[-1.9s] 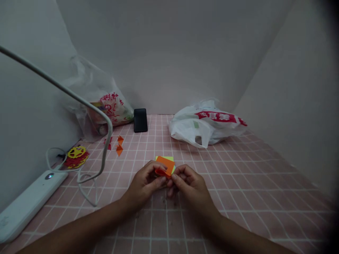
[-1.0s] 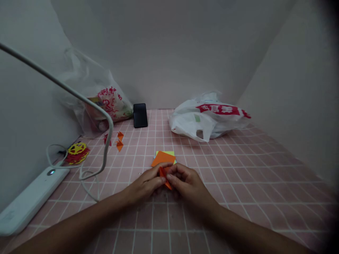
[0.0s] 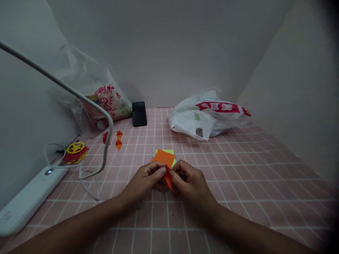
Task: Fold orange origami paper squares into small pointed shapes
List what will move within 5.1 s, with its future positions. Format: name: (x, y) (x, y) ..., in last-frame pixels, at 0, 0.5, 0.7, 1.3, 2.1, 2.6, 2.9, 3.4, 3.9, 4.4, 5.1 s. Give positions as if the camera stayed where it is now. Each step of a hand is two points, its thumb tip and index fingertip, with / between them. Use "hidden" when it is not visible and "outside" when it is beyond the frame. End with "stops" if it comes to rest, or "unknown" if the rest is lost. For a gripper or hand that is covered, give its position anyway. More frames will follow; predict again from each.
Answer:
folded orange origami paper: (168, 179) (168, 180) (167, 180) (164, 178) (164, 182) (161, 182) stops

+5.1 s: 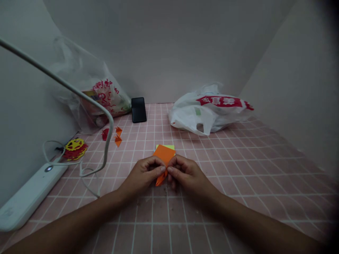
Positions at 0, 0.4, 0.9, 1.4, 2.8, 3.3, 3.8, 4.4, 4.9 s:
folded orange origami paper: (161, 177) (163, 179) (163, 179) (164, 181) (163, 175) (161, 170) (165, 173) (166, 178) (161, 169)
left hand: (168, 168)/(165, 171) (168, 169)/(165, 173) (168, 170)/(165, 173) (170, 172)/(166, 175) (166, 167)/(160, 169) (163, 162)/(158, 164) (162, 167)/(161, 169) (164, 169)/(163, 173) (160, 161)/(157, 163)
right hand: (165, 168)/(170, 171) (166, 168)/(170, 173) (165, 166)/(170, 173) (165, 168)/(170, 174) (166, 164)/(170, 171) (163, 172)/(166, 173) (160, 175)/(168, 182) (162, 173)/(169, 173) (164, 169)/(169, 169)

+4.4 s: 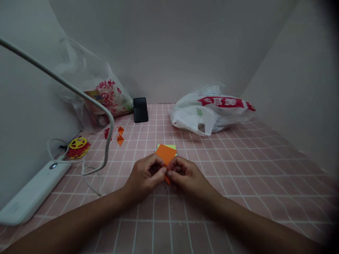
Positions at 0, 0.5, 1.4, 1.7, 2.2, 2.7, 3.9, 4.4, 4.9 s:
folded orange origami paper: (167, 176) (162, 168) (162, 166) (163, 168) (168, 165) (167, 164) (169, 167) (169, 168) (169, 163)
left hand: (165, 168)/(164, 172) (161, 160)/(158, 162) (161, 161)/(156, 162) (162, 164)/(157, 165) (166, 163)/(165, 159) (166, 164)/(166, 166) (165, 171)/(167, 171) (166, 172)/(165, 174) (165, 169)/(166, 170)
right hand: (164, 171)/(171, 172) (165, 168)/(170, 168) (167, 175)/(161, 168) (169, 170)/(165, 172) (171, 163)/(170, 164) (169, 166)/(168, 164) (173, 172)/(169, 175) (174, 173)/(171, 176) (171, 170)/(170, 172)

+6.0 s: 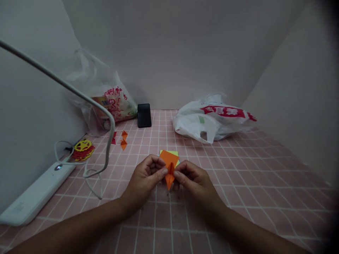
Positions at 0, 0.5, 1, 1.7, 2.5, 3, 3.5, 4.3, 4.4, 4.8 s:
left hand: (169, 170)/(164, 167) (171, 173)/(165, 170) (169, 169)/(163, 169) (173, 180)/(169, 171) (173, 176)/(170, 175) (173, 173)/(169, 178) (169, 169)/(165, 175) (169, 171)/(166, 176) (169, 172)/(166, 177) (169, 173)/(167, 179)

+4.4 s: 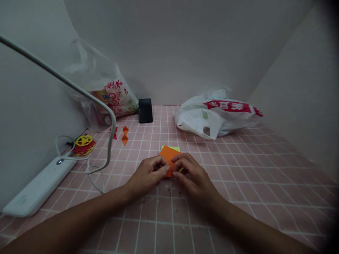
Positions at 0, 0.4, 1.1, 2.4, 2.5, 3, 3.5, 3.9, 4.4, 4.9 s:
folded orange origami paper: (171, 171) (171, 173) (172, 173) (174, 167) (174, 167) (174, 171) (175, 168) (174, 163) (174, 166) (173, 167)
left hand: (171, 167)/(168, 172) (171, 169)/(169, 174) (172, 169)/(170, 175) (173, 170)/(167, 172) (173, 170)/(167, 173) (174, 169)/(168, 173) (172, 166)/(166, 174) (168, 158)/(166, 168) (176, 169)/(169, 172) (174, 165)/(168, 172)
right hand: (176, 172)/(176, 176) (175, 173)/(176, 179) (176, 173)/(177, 178) (172, 170)/(175, 172) (173, 169)/(176, 174) (174, 165)/(176, 173) (177, 160)/(180, 172) (180, 157)/(183, 171) (176, 161)/(180, 178) (173, 164)/(176, 172)

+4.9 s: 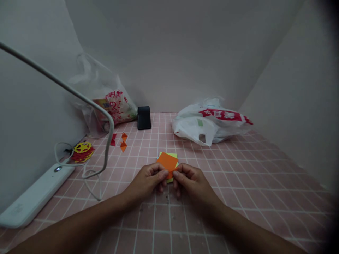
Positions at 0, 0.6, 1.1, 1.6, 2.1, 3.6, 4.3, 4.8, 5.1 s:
left hand: (171, 171)/(165, 178) (171, 174)/(167, 180) (171, 174)/(165, 181) (171, 173)/(164, 180) (168, 170)/(164, 167) (169, 177)/(165, 175) stops
right hand: (170, 171)/(173, 178) (172, 169)/(174, 180) (170, 172)/(171, 182) (171, 171)/(172, 184) (176, 165)/(177, 178) (172, 169)/(175, 181) stops

